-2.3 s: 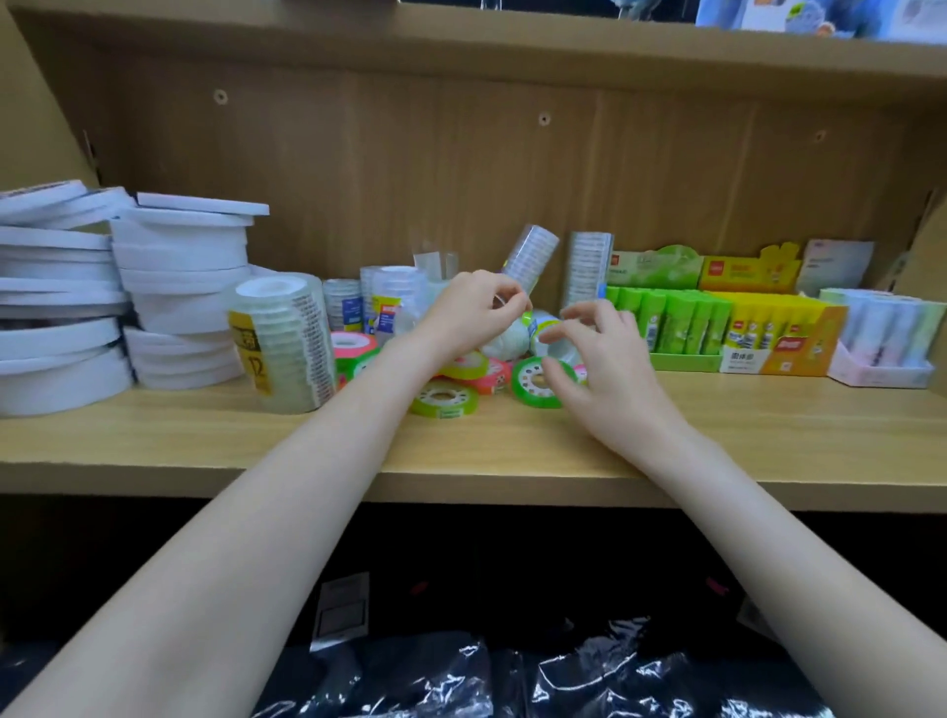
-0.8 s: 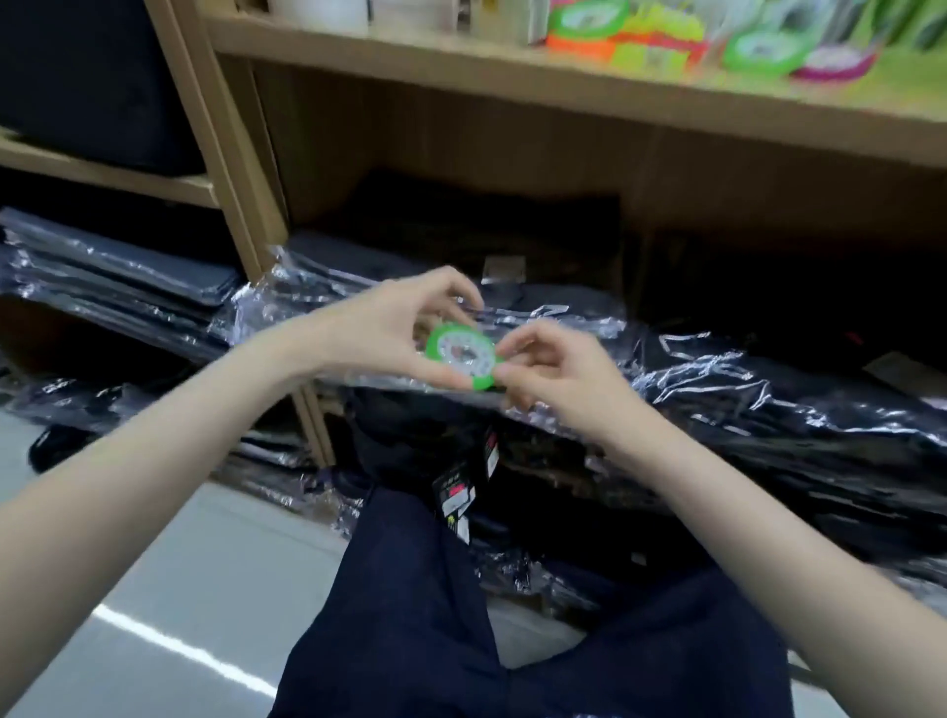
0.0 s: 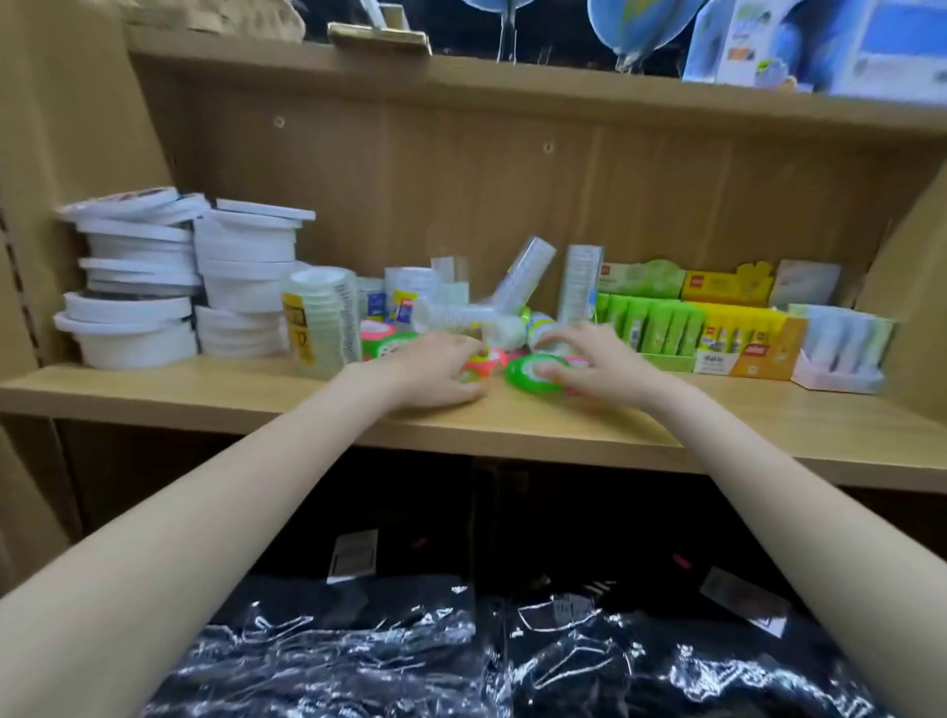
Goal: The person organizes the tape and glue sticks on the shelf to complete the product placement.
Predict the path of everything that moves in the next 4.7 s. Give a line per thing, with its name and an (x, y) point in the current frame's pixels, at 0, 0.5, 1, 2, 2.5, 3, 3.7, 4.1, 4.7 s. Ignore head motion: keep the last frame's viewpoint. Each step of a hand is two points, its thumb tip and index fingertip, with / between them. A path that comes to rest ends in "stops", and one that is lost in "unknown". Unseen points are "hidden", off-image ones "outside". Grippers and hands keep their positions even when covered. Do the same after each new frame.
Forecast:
green tape roll: (539, 370) (580, 328) (590, 328) (582, 355) (583, 352) (558, 344) (590, 317) stops
green tape roll: (536, 378) (583, 339) (593, 338) (580, 372) (579, 371) (554, 365) hidden hidden (579, 349)
magenta tape roll: (580, 375) (580, 375) (581, 377) (582, 382) (582, 379) (552, 376) hidden hidden (583, 352)
lime tape roll: hidden hidden (577, 372) (559, 383) (559, 383) (540, 383) hidden hidden (572, 379)
lime tape roll: (460, 373) (467, 370) (448, 371) (504, 327) (508, 360) (500, 360) (500, 356) (506, 362) (507, 368)
coral orange tape roll: (485, 363) (485, 363) (485, 363) (485, 363) (485, 363) (485, 363) (485, 363) (486, 370) (491, 384)
left hand: (484, 384)/(483, 347) (500, 393)/(490, 346) (482, 389)/(479, 359) (514, 340)/(508, 306) (522, 382)/(528, 346) (514, 387)/(529, 340) (479, 357)/(490, 322) (466, 374)/(475, 343) (509, 312)/(526, 298)
right hand: (536, 372)/(535, 352) (572, 346)/(568, 325) (566, 342)/(582, 328) (555, 389)/(563, 359) (556, 387)/(563, 354) (542, 384)/(537, 333) (522, 362)/(514, 331) (489, 383)/(505, 346) (538, 306)/(511, 302)

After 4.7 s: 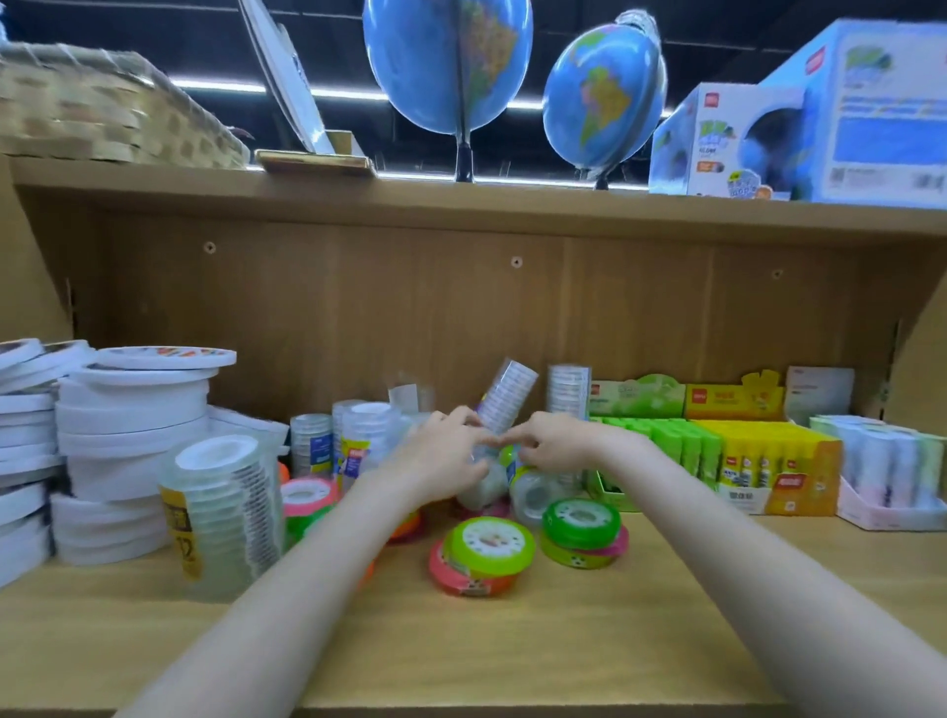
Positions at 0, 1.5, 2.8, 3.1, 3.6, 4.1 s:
slim sleeve of clear tape rolls: (505, 397) (511, 401) (514, 409) (522, 424) (525, 399) (525, 399)
clear tape sleeve with blue and yellow label: (533, 486) (534, 470) (547, 459) (571, 454) (534, 460) (484, 436)
short sleeve of clear tape rolls: (406, 474) (406, 474) (406, 474) (406, 474) (416, 472) (426, 471)
left hand: (488, 456)/(507, 432) (510, 424)/(483, 389) (515, 433)/(493, 396) (528, 448)/(502, 419) (491, 457)/(486, 442) (425, 502)/(430, 434)
right hand: (523, 444)/(489, 437) (527, 470)/(561, 444) (553, 448)/(552, 414) (565, 447)/(572, 410) (533, 449)/(536, 415) (477, 415)/(485, 386)

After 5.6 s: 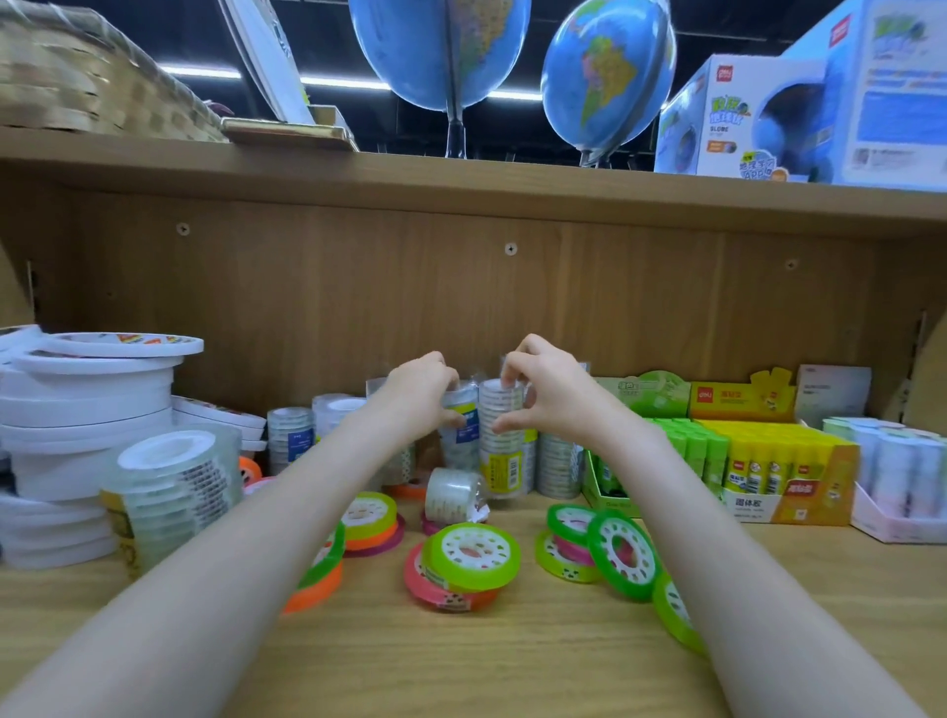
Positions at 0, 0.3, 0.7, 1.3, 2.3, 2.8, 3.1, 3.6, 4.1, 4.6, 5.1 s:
clear tape sleeve with blue and yellow label: (460, 426) (452, 428) (433, 430) (423, 411) stops
short sleeve of clear tape rolls: (503, 438) (490, 445) (470, 433) (428, 473) stops
opened pack of wide clear tape: (397, 462) (397, 462) (397, 462) (397, 462) (397, 462) (371, 437) (402, 475) (475, 486) (499, 445) (528, 461) (496, 466)
small wide clear tape roll: (453, 496) (453, 496) (453, 496) (449, 495) (513, 512) (513, 512) (513, 512) (513, 512) (543, 440) hidden hidden
medium clear tape pack with blue and yellow label: (340, 416) (340, 416) (329, 436) (314, 465) (303, 467) (307, 457) (317, 460) (322, 447) stops
left hand: (470, 413)/(454, 383) (460, 416)/(453, 389) (437, 415)/(434, 391) (372, 403)/(379, 400) (331, 449)/(360, 404) (329, 430)/(361, 402) (340, 425)/(360, 396) (473, 496)/(460, 449) (484, 488)/(494, 419) (536, 494)/(529, 414) (520, 490)/(501, 415)
right hand: (487, 430)/(504, 391) (478, 444)/(486, 398) (489, 496)/(497, 416) (428, 488)/(423, 461) (419, 450)/(396, 421) (403, 417)/(385, 396) (439, 449)/(418, 419) (505, 504)/(511, 487) (546, 422)/(549, 413) (532, 389)/(537, 396) (495, 415)/(508, 413)

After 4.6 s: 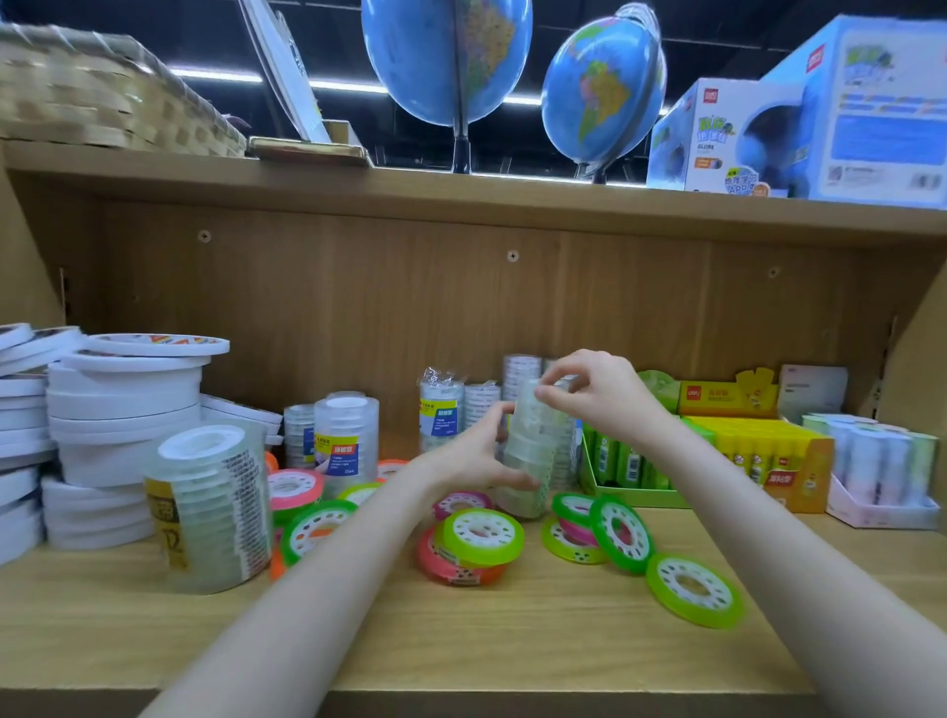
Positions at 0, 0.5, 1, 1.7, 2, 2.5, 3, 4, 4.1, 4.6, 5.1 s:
coral orange tape roll: (459, 564) (459, 564) (459, 564) (459, 564) (459, 564) (459, 564) (459, 564) (459, 564) (459, 564) (483, 556) (474, 551)
green tape roll: (317, 531) (317, 531) (317, 531) (317, 531) (317, 531) (317, 531) (317, 531) (364, 545) (359, 547) (351, 530) (405, 509)
stack of yellow, orange and purple tape rolls: (361, 494) (361, 494) (361, 494) (361, 494) (361, 494) (361, 494) (361, 494) (361, 494) (361, 494) (361, 494) (403, 536)
orange tape roll: (392, 469) (392, 469) (392, 469) (392, 469) (396, 471) (401, 474) (399, 427) (479, 507) (483, 516) (493, 505) (486, 504)
magenta tape roll: (462, 505) (462, 505) (462, 505) (462, 505) (462, 505) (462, 505) (462, 505) (479, 528) (477, 535) (493, 523) (488, 523)
opened pack of wide clear tape: (533, 449) (507, 452) (510, 443) (509, 454) (506, 452) (512, 435) stops
medium clear tape pack with blue and yellow label: (345, 440) (345, 440) (345, 440) (345, 440) (345, 440) (350, 442) (323, 440) (338, 443) stops
left hand: (537, 483)/(530, 410) (522, 479)/(504, 411) (531, 447)/(502, 399) (530, 448)/(504, 409) (510, 442)/(493, 400) (347, 449)/(376, 391) (334, 446)/(369, 388) (391, 510)/(397, 494) (385, 497)/(398, 485) (378, 549)/(379, 488) (435, 523)/(412, 491)
right hand: (533, 387)/(538, 393) (500, 410)/(511, 409) (526, 377)/(534, 378) (503, 403)/(506, 401) (524, 404)/(516, 392) (422, 480)/(388, 458) (418, 433)/(398, 415) (500, 518)/(460, 491) (496, 544)/(456, 502) (509, 561)/(458, 495) (450, 572)/(469, 495)

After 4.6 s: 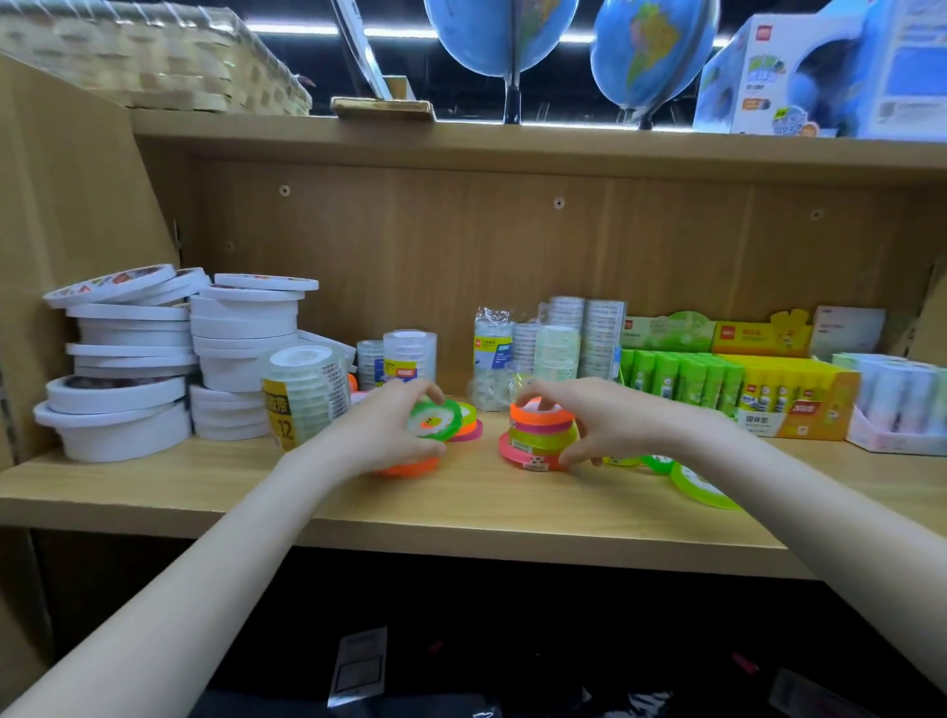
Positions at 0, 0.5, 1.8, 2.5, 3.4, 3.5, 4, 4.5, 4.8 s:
large clear tape pack with yellow 12 label: (305, 394) (305, 394) (305, 394) (305, 394) (305, 394) (305, 394) (313, 405) (327, 394) (338, 390)
green tape roll: (657, 462) (657, 462) (656, 386) (638, 360) (568, 387) stops
green tape roll: (619, 421) (619, 421) (619, 421) (638, 369) (568, 395) stops
lime tape roll: (703, 486) (703, 486) (703, 486) (703, 486) (631, 352) (549, 344) (493, 413) stops
lime tape roll: (542, 437) (538, 438) (561, 445) stops
coral orange tape roll: (533, 454) (525, 451) (555, 462) stops
green tape roll: (434, 420) (472, 411) (487, 438) stops
orange tape roll: (410, 465) (410, 465) (429, 393) (480, 425) (492, 423) stops
stack of yellow, orange and purple tape rolls: (466, 422) (472, 430) (489, 455) stops
magenta tape roll: (542, 426) (537, 427) (559, 434) stops
left hand: (448, 445)/(446, 401) (492, 430)/(471, 407) (448, 398)/(440, 380) (508, 449)/(500, 412) (494, 434)/(472, 360) (449, 414)/(446, 358) (339, 425)/(291, 346) (349, 405)/(309, 333) (360, 399)/(324, 328)
right hand: (554, 458)/(512, 406) (507, 462)/(521, 407) (615, 400)/(647, 366) (606, 388)/(604, 344) (624, 372)/(626, 336) (536, 363)/(540, 325) (450, 381)/(449, 368) (414, 361)/(408, 329) (398, 369)/(407, 336)

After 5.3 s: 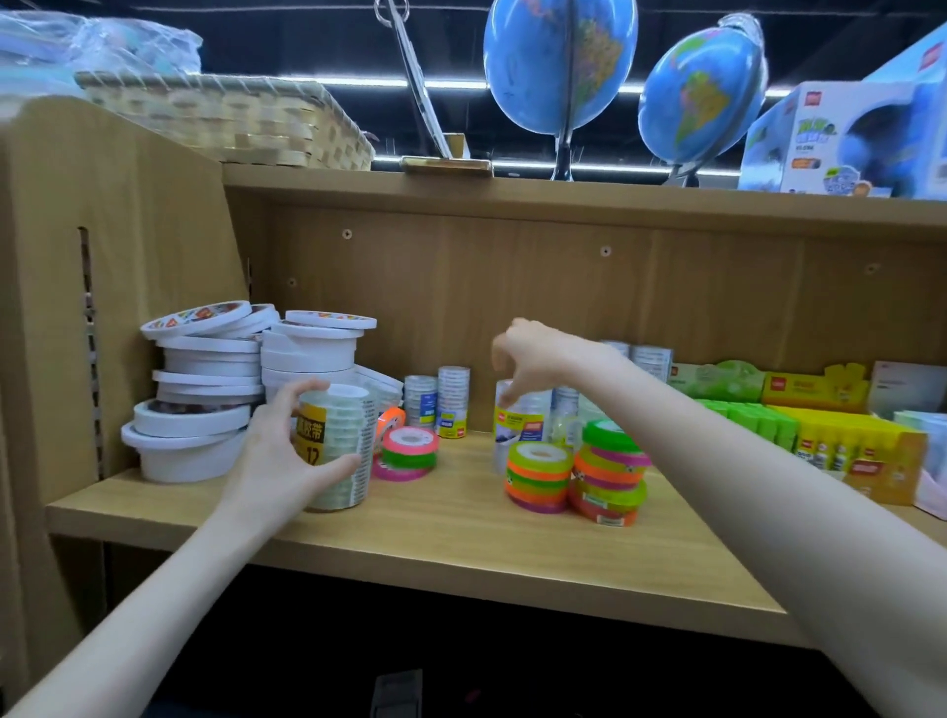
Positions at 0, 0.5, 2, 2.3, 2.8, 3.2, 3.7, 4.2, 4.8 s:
large clear tape pack with yellow 12 label: (333, 446) (307, 445) (333, 438) stops
green tape roll: (613, 434) (613, 434) (613, 434) (618, 434) (610, 429) (662, 430) (654, 429) stops
green tape roll: (613, 441) (613, 441) (613, 441) (618, 442) (610, 439) (661, 439) (653, 438) stops
magenta tape roll: (617, 454) (617, 454) (617, 454) (617, 454) (611, 453) (663, 452) stops
lime tape roll: (540, 456) (540, 456) (540, 456) (540, 456) hidden hidden hidden hidden (584, 467)
lime tape roll: (610, 493) (610, 493) (610, 493) (610, 493) (607, 495) (657, 496) stops
coral orange tape roll: (602, 511) (602, 511) (602, 511) (602, 511) (602, 513) (651, 514) (647, 509) stops
green tape roll: (537, 483) (537, 483) (537, 483) (537, 483) (550, 485) (592, 487) (589, 484) stops
orange tape roll: (539, 472) (539, 472) (539, 472) (539, 472) (551, 475) (592, 477) (590, 475) (588, 478) (583, 476)
stack of yellow, orange and purple tape rolls: (536, 499) (536, 499) (536, 499) (536, 499) (546, 500) (587, 503) stops
orange tape roll: (607, 472) (607, 472) (607, 472) (607, 472) (606, 473) (657, 469) (651, 464) (655, 470) (651, 472)
magenta tape roll: (607, 483) (607, 483) (607, 483) (607, 483) hidden hidden hidden hidden (653, 481)
orange tape roll: (391, 423) (396, 441) (540, 427) (545, 429) (545, 428) (594, 431) stops
green tape roll: (407, 457) (414, 461) (542, 450) (544, 451) (553, 452) (596, 455) (593, 451) stops
magenta tape roll: (401, 471) (422, 479) (477, 498) (476, 414) (545, 415) (596, 419) stops
left hand: (365, 456)/(335, 385) (337, 451)/(303, 380) (479, 505)/(465, 485) (471, 412)/(455, 414) (560, 430)/(525, 395) (615, 434)/(563, 394) (629, 439)/(580, 398) (624, 466)/(580, 411) (610, 512)/(574, 411)
right hand: (498, 404)/(504, 367) (385, 483)/(399, 431) (526, 462)/(543, 429) (603, 431)/(613, 409) (576, 477)/(612, 391) (628, 474)/(659, 394) (623, 466)/(642, 405) (641, 486)/(680, 388) (654, 511)/(664, 420)

